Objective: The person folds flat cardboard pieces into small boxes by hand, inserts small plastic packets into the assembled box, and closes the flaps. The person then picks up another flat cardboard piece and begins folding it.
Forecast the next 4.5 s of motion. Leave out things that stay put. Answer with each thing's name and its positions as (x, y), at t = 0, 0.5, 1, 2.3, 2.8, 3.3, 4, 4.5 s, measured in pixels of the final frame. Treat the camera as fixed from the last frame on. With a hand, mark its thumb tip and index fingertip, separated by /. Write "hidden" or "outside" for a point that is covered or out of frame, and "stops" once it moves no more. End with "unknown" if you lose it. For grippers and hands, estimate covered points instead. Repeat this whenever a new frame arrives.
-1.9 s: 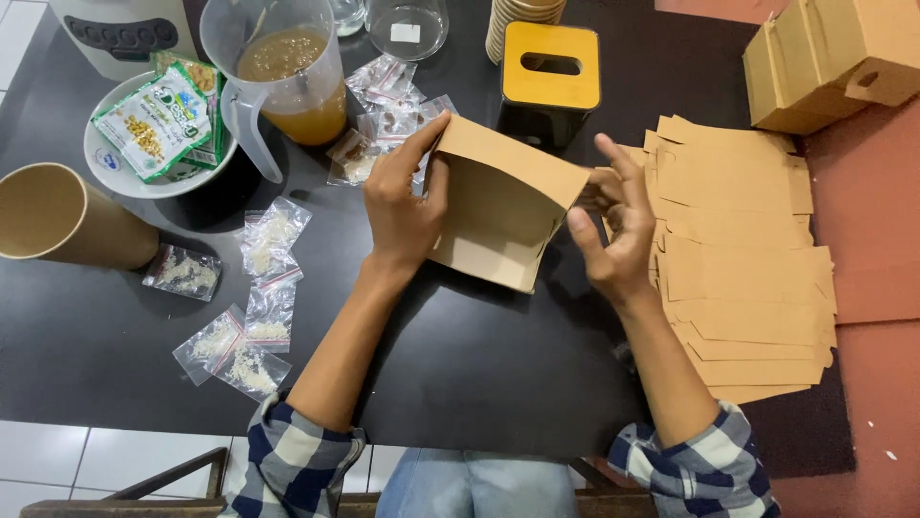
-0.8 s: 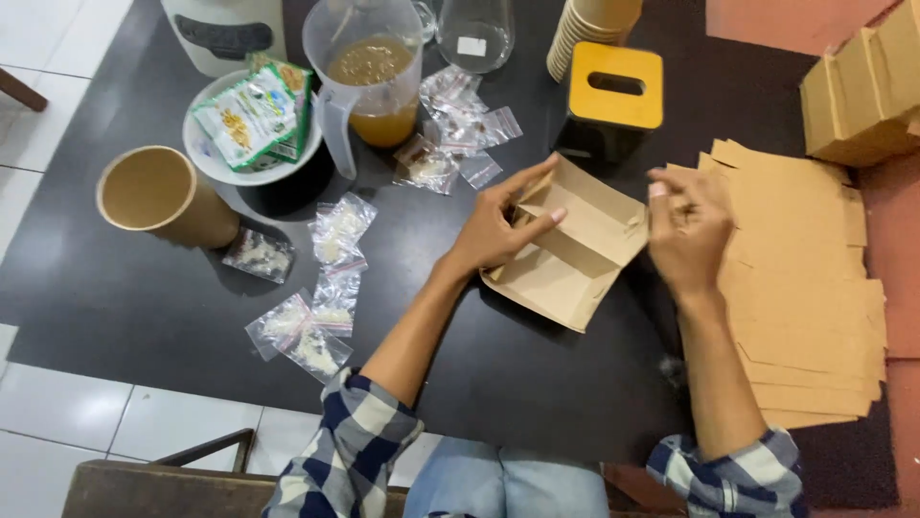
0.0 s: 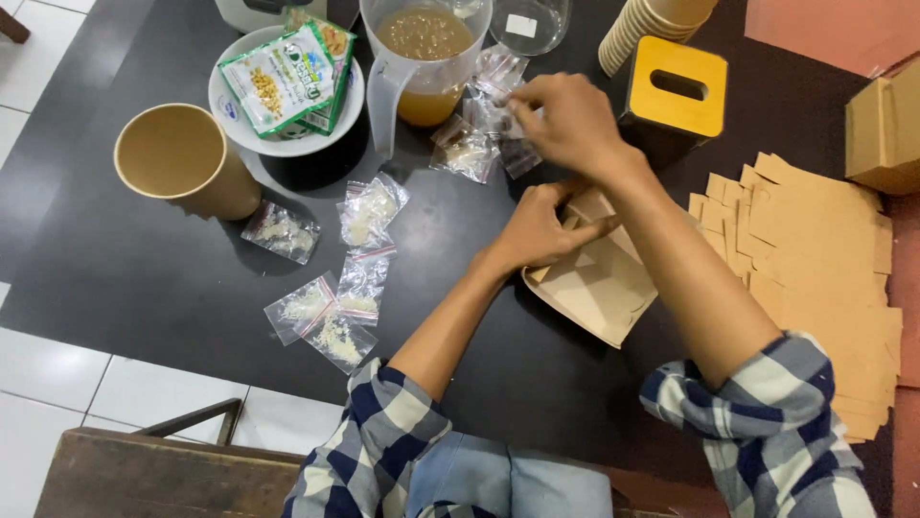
folded kraft cardboard box: (597, 273) (621, 256) (616, 250) (610, 245) (616, 239) (619, 232) (626, 232) (626, 223)
small plastic packet with brown pieces: (497, 115) (631, 203) (561, 271) stops
small plastic packet with white shreds: (280, 232) (280, 232) (280, 232) (269, 235) (338, 235) (606, 265) (591, 278) (573, 268)
left hand: (612, 222)/(586, 205) (622, 219)/(623, 158) (619, 211)/(622, 163) (596, 186)/(604, 154) (597, 181)/(602, 149) (614, 193)/(599, 143) (616, 199)/(608, 145) (608, 201)/(606, 146)
right hand: (512, 104)/(506, 109) (647, 197)/(627, 191) (629, 259)/(618, 256) (322, 269)/(289, 266) (348, 254)/(346, 250) (629, 254)/(629, 250) (610, 288)/(599, 273) (591, 266)/(601, 258)

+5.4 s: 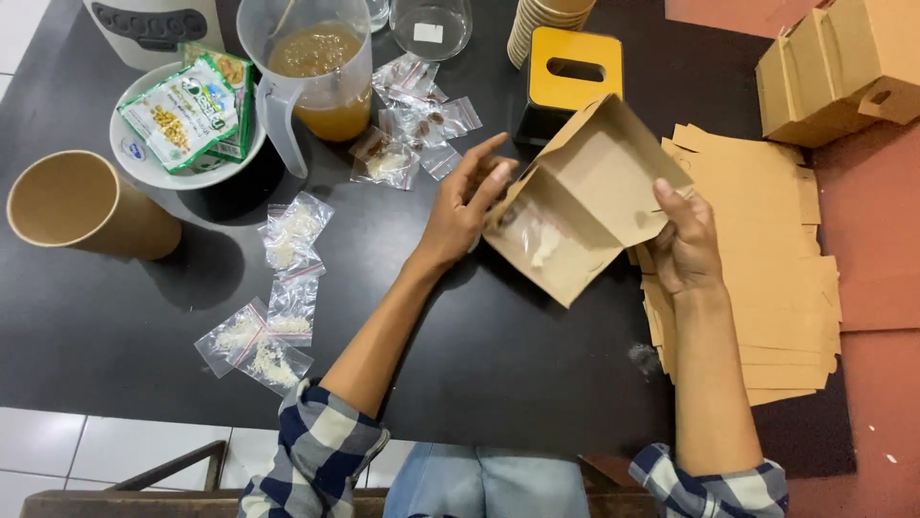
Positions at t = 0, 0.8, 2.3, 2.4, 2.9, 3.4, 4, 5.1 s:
folded kraft cardboard box: (586, 201) (604, 157) (594, 195) (595, 194) (593, 193) (598, 192) (591, 213) (586, 213)
left hand: (508, 172)/(504, 131) (571, 260)/(501, 129) (523, 189)/(519, 167) (521, 190)/(513, 170) (512, 186)/(510, 170) (519, 176)/(515, 164) (520, 195)/(523, 183) (511, 202)/(510, 177)
right hand: (659, 184)/(648, 176) (672, 184)/(733, 134) (649, 209)/(671, 178) (650, 206)/(672, 173) (652, 207)/(674, 173) (677, 193)/(682, 167) (686, 187)/(663, 171) (676, 178)/(664, 151)

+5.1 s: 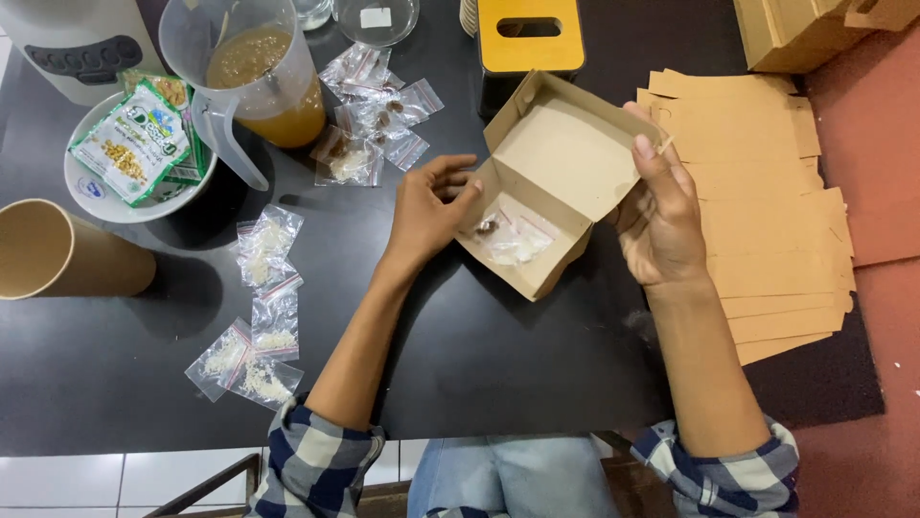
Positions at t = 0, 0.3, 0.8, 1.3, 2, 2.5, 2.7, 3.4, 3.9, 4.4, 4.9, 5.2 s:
folded kraft cardboard box: (558, 184) (557, 184) (610, 160) (617, 170) (582, 192) (590, 182) (599, 175) (590, 174) (589, 144) (573, 156) (573, 123) (551, 133)
left hand: (480, 184)/(476, 158) (481, 192)/(481, 172) (518, 194)/(513, 153) (554, 224)/(553, 178) (561, 234)/(553, 211) (550, 213)/(554, 192) (544, 222)/(554, 186) (542, 208)/(550, 194) (564, 251)/(535, 144) (530, 203)/(505, 123) (507, 182)/(481, 113) (497, 171)/(468, 116)
right hand: (643, 133)/(631, 105) (635, 144)/(630, 111) (688, 143)/(701, 117) (648, 144)/(659, 115) (572, 243)/(559, 244) (563, 246)/(569, 259) (563, 239)/(565, 252) (555, 226)/(549, 231) (546, 196)/(532, 183) (683, 128)/(663, 111) (629, 175)/(651, 108) (598, 206)/(618, 144)

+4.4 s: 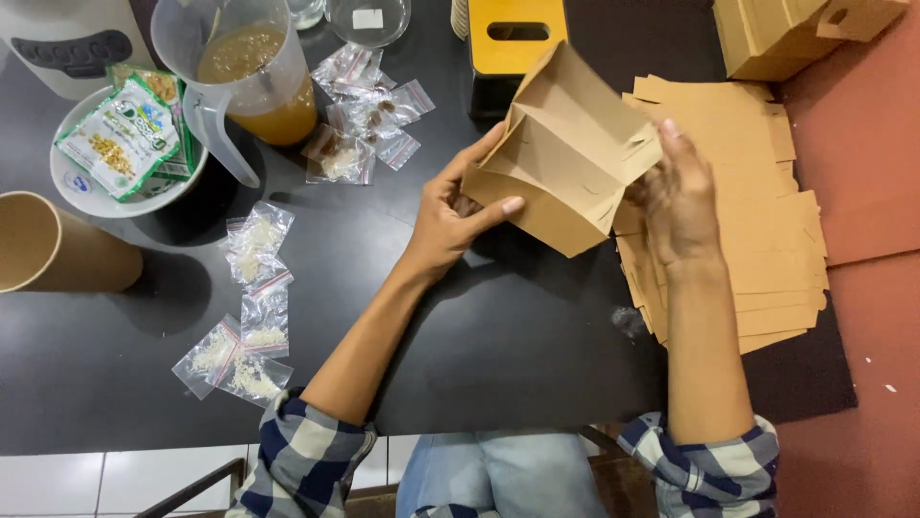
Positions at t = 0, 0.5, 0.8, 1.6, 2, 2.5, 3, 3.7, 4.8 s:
folded kraft cardboard box: (563, 155) (563, 123) (542, 133) (529, 134) (510, 133) (500, 134) (453, 175) (486, 193) outside
left hand: (521, 201)/(497, 123) (499, 179)/(474, 112) (489, 169)/(461, 115) (535, 237)/(449, 98) (526, 215)/(438, 92) (518, 206)/(432, 94) (407, 142)/(379, 95) (458, 163)/(448, 142) (454, 142)/(486, 183)
right hand: (668, 129)/(649, 113) (617, 174)/(637, 110) (587, 204)/(606, 144) (567, 207)/(574, 137) (558, 215)/(569, 139) (546, 215)/(555, 142) (513, 227)/(512, 159) (459, 247)/(472, 217) outside

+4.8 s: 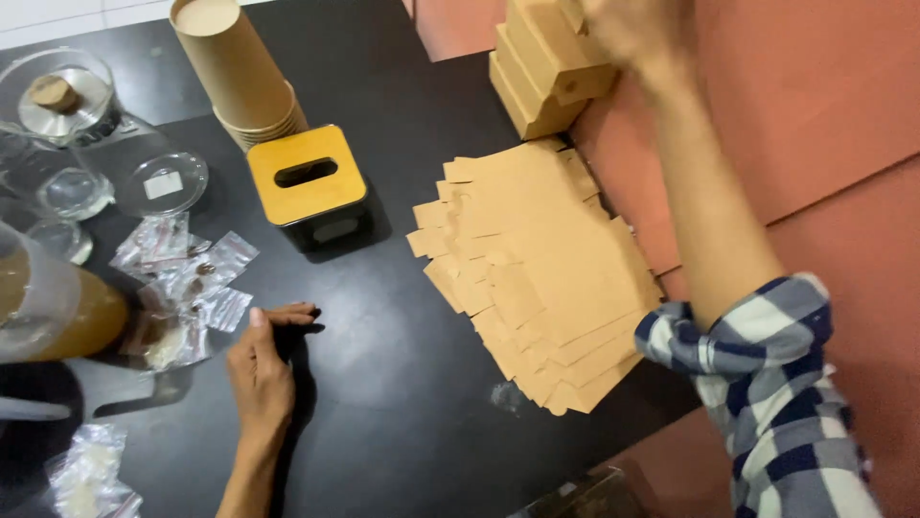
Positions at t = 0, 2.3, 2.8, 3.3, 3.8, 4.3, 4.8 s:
flat die-cut cardboard box blank: (549, 248) (549, 248) (540, 261) (547, 234) (302, 434) (305, 487) (316, 493)
left hand: (254, 309)/(313, 323) (507, 327)/(520, 308) (496, 342)/(515, 329) (430, 272)/(446, 269) (170, 462)/(180, 470) outside outside

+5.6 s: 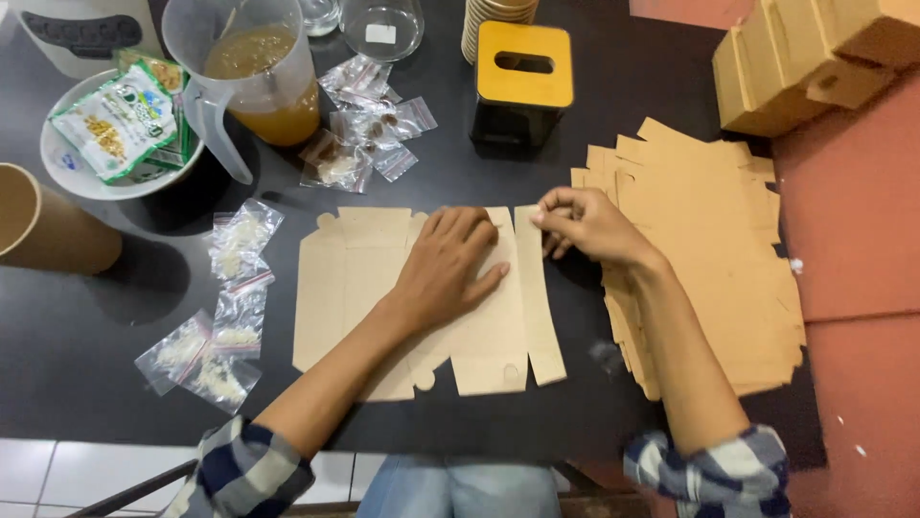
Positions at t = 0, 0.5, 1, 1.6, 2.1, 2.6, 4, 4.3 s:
flat die-cut cardboard box blank: (428, 299) (399, 294) stops
left hand: (502, 268)/(489, 249) (477, 257)/(481, 203) (499, 332)/(496, 224) (494, 363)/(503, 227) stops
right hand: (538, 223)/(534, 222) (514, 255)/(504, 237) (497, 312)/(499, 201) (499, 338)/(493, 208) (507, 268)/(502, 203) (498, 344)/(504, 201) (498, 333)/(498, 208) (492, 345)/(499, 209)

